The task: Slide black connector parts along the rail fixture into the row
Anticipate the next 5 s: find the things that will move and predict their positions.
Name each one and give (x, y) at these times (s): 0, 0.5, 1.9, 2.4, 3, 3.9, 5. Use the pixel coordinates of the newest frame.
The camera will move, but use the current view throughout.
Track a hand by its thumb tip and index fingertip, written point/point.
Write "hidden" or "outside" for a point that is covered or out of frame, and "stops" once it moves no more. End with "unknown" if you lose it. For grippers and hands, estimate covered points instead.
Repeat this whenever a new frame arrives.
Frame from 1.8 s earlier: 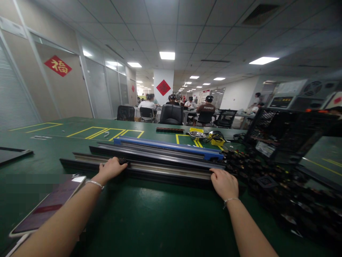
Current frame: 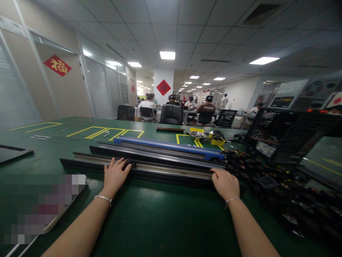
small black connector part: (131, 164) (133, 164) (136, 164) (137, 164) (137, 164) (139, 165) (142, 165)

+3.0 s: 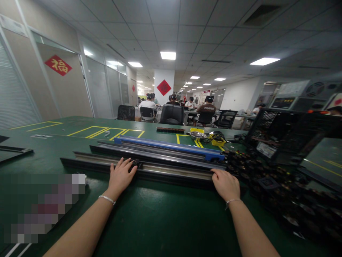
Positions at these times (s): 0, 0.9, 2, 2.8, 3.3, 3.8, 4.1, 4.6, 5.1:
small black connector part: (137, 164) (139, 165) (142, 165) (145, 165) (146, 166) (146, 165) (147, 165) (147, 165) (150, 166)
left hand: (135, 167)/(135, 162) (136, 168)/(136, 162) (140, 169)/(140, 163) (143, 169)/(142, 163) (144, 170)/(143, 163) (144, 170)/(143, 163) (144, 170)/(143, 163) (147, 171)/(144, 163) (149, 172)/(147, 164)

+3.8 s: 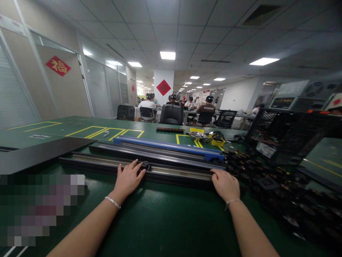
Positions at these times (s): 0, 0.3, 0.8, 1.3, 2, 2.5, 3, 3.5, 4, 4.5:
small black connector part: (146, 166) (146, 166) (147, 166) (149, 166) (151, 167) (153, 168) (155, 167) (155, 168) (156, 168) (158, 168)
left hand: (144, 170)/(143, 164) (144, 171)/(143, 164) (146, 171)/(144, 163) (149, 173)/(147, 164) (152, 173)/(148, 164) (154, 176)/(152, 165) (156, 178)/(153, 165) (158, 176)/(152, 165) (158, 176)/(153, 165) (159, 177)/(155, 165)

